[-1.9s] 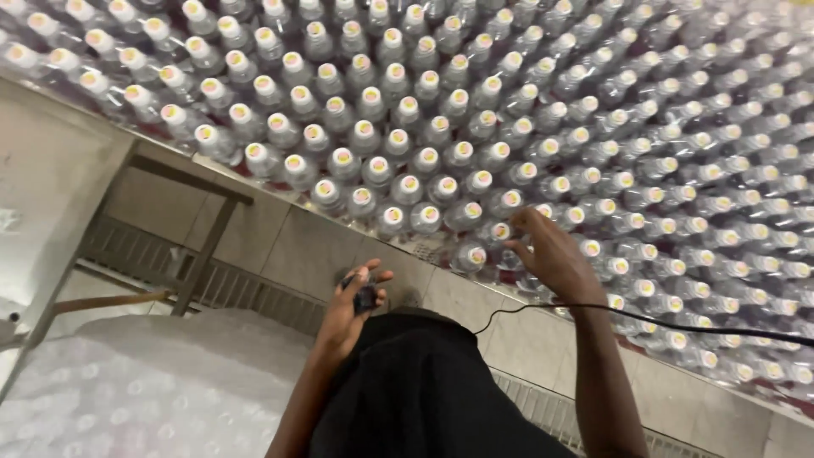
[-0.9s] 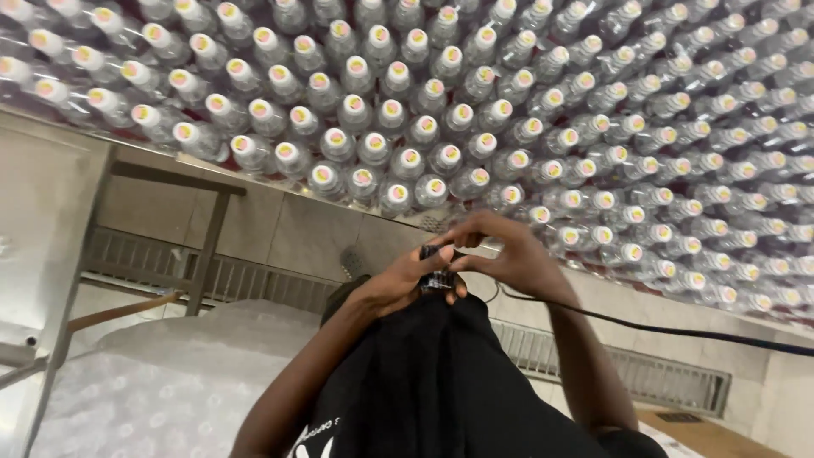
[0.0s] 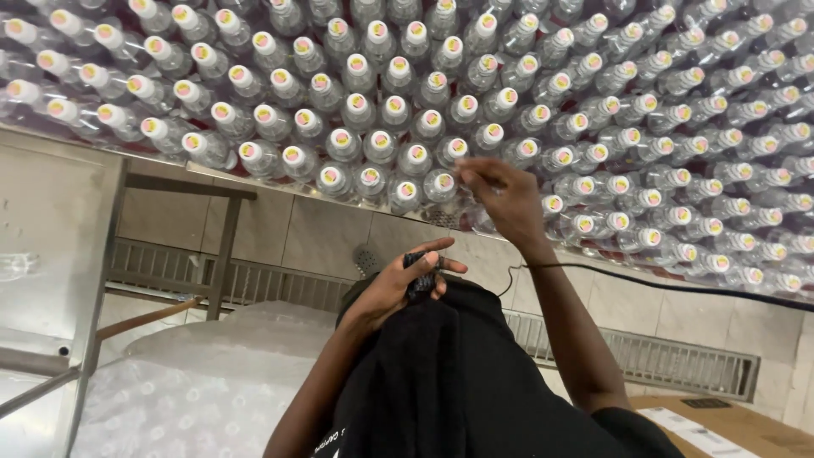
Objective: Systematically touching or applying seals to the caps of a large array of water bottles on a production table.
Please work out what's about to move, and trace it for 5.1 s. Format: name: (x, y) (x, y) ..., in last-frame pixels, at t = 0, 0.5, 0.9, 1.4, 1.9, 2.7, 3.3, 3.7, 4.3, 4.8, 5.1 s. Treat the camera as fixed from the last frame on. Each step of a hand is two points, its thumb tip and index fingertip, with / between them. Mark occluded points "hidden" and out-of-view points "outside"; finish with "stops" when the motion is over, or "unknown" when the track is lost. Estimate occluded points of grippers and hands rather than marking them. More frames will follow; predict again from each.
bundle of black patterned seals: (421, 275) (384, 277) (381, 278) (376, 276) (377, 276) (363, 267) (318, 272) (334, 261) (415, 241) (459, 230) (446, 210)
clear seal with black print: (444, 219) (444, 219) (444, 219) (444, 219) (440, 215) (464, 204) hidden hidden hidden hidden hidden
left hand: (435, 255)/(455, 242) (386, 257)/(406, 240) (386, 256)/(407, 241) (380, 253)/(401, 239) (381, 250)/(401, 238) (370, 243)/(392, 231) (324, 247)/(350, 235) (343, 238)/(368, 228) (426, 215)/(442, 207) (470, 201)/(484, 192) (453, 179)/(472, 172)
right hand: (458, 177)/(459, 166) (442, 197)/(447, 185) (440, 197)/(440, 173) (442, 196)/(438, 170) (433, 244)/(428, 234) (466, 202)/(471, 187) (502, 107)/(510, 114) (507, 112)/(511, 121) (497, 140)/(500, 130) (499, 150)/(489, 136) (490, 160)/(488, 135)

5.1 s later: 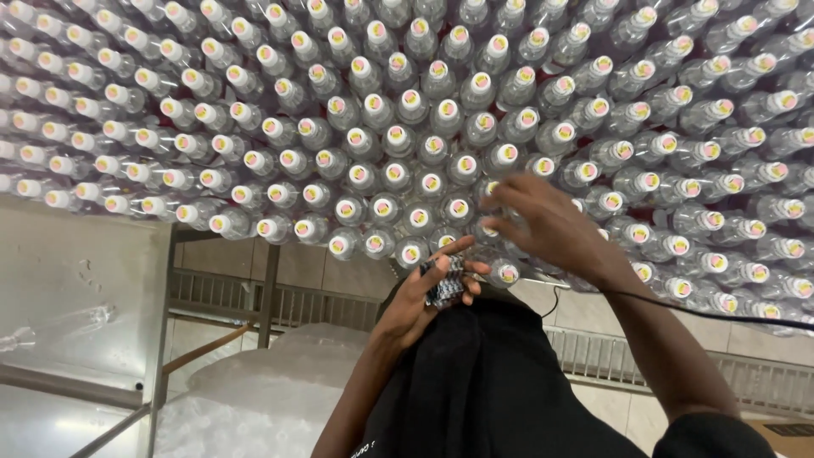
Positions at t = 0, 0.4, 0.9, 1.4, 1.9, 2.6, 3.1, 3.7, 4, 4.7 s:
bundle of black patterned seals: (444, 284) (445, 298) (421, 290) (419, 280) (423, 277) (418, 279) (428, 274) (431, 274) (413, 275) (369, 286)
left hand: (447, 257)/(471, 240) (468, 284)/(492, 264) (434, 270)/(461, 251) (427, 259)/(456, 240) (434, 254)/(465, 237) (427, 258)/(458, 241) (434, 252)/(463, 233) (439, 253)/(466, 228) (414, 251)/(442, 224) (361, 263)/(389, 236)
right hand: (487, 229)/(483, 205) (468, 285)/(472, 269) (510, 151)/(510, 133) (513, 164)/(513, 158) (517, 162)/(497, 133) (515, 164)/(506, 155) (486, 201)/(492, 184) (469, 225)/(459, 202) (484, 116)/(478, 92) (496, 51)/(502, 39)

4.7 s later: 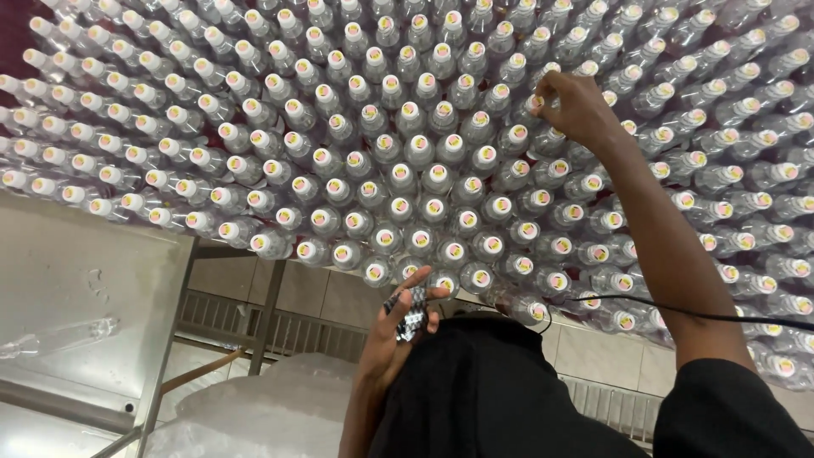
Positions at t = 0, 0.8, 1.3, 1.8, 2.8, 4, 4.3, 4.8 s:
bundle of black patterned seals: (410, 316) (402, 319) (401, 316) (405, 314) (401, 313) (429, 302) (447, 312) (436, 312)
left hand: (407, 293)/(429, 269) (399, 297)/(422, 274) (401, 295)/(425, 273) (408, 292)/(431, 271) (401, 289)/(423, 269) (424, 277)/(450, 258) (452, 286)/(465, 273) (440, 286)/(461, 264)
right hand: (531, 109)/(537, 100) (470, 214)/(452, 211) (474, 230)/(456, 231) (530, 130)/(530, 122) (512, 120)/(518, 125) (483, 207)/(477, 184) (454, 292)/(440, 277) (477, 182)/(472, 169)

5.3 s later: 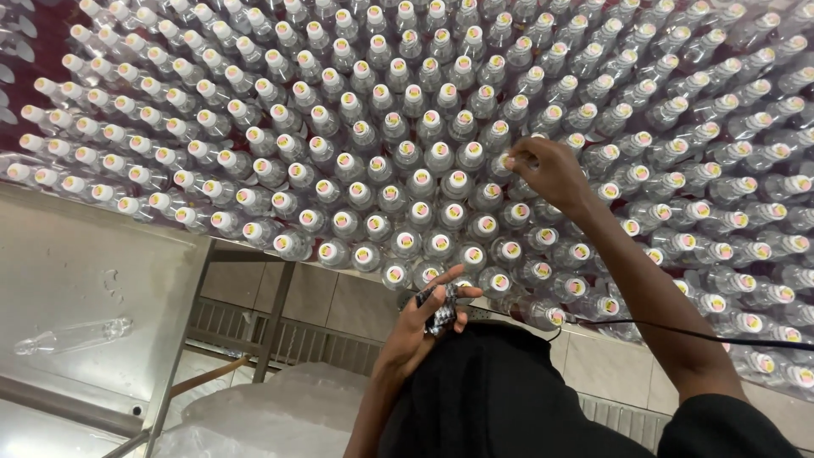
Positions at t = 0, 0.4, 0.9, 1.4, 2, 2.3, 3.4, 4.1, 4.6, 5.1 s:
bundle of black patterned seals: (440, 310) (445, 312) (421, 316) (394, 315) (373, 319) (404, 316) (491, 347) (408, 340) (395, 332) (403, 325)
left hand: (441, 287)/(461, 268) (450, 288)/(469, 270) (423, 290)/(445, 271) (397, 290)/(422, 272) (377, 296)/(406, 280) (405, 297)/(431, 275) (514, 337)/(526, 324) (420, 323)/(444, 300) (405, 314)/(434, 297) (408, 307)/(432, 285)
right hand: (510, 163)/(509, 151) (504, 171)/(500, 149) (515, 167)/(495, 150) (512, 170)/(497, 156) (525, 175)/(500, 155) (443, 267)/(438, 249) (513, 336)/(504, 319) (518, 195)/(508, 186) (522, 221)/(521, 218) (466, 277)/(474, 249)

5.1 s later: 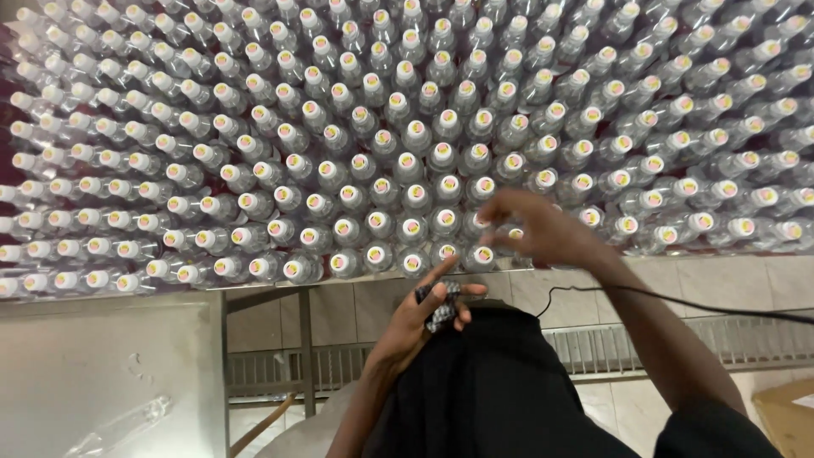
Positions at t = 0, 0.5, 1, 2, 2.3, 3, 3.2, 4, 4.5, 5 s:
bundle of black patterned seals: (440, 307) (467, 318) (449, 313) (446, 306) (449, 308) (464, 312) (459, 311) (432, 311) (437, 307) (438, 308)
left hand: (440, 286)/(454, 259) (485, 300)/(504, 281) (459, 288)/(478, 267) (453, 284)/(470, 265) (458, 286)/(475, 266) (481, 297)/(494, 270) (477, 297)/(491, 274) (436, 287)/(453, 267) (444, 284)/(461, 266) (447, 286)/(463, 267)
right hand: (486, 240)/(484, 210) (490, 304)/(486, 281) (516, 205)/(507, 193) (522, 224)/(518, 205) (518, 260)/(500, 225) (482, 303)/(475, 280) (485, 302)/(477, 273) (489, 270)/(488, 264) (488, 265)/(482, 251) (487, 265)/(473, 258)

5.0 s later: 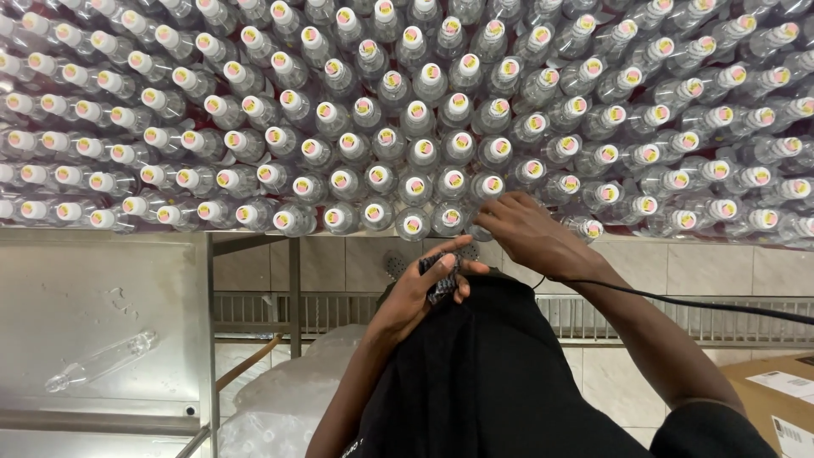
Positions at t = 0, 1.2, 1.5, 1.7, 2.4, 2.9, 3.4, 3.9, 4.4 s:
left hand: (452, 256)/(471, 236) (474, 266)/(492, 245) (465, 253)/(485, 230) (456, 249)/(475, 228) (446, 250)/(465, 228) (452, 250)/(469, 227) (454, 258)/(472, 228) (440, 258)/(460, 231) (444, 257)/(463, 232)
right hand: (494, 235)/(480, 226) (473, 269)/(471, 252) (488, 229)/(482, 212) (487, 176)/(481, 166) (496, 200)/(496, 190) (457, 273)/(453, 237) (481, 202)/(474, 185) (503, 156)/(500, 147) (503, 164)/(495, 136)

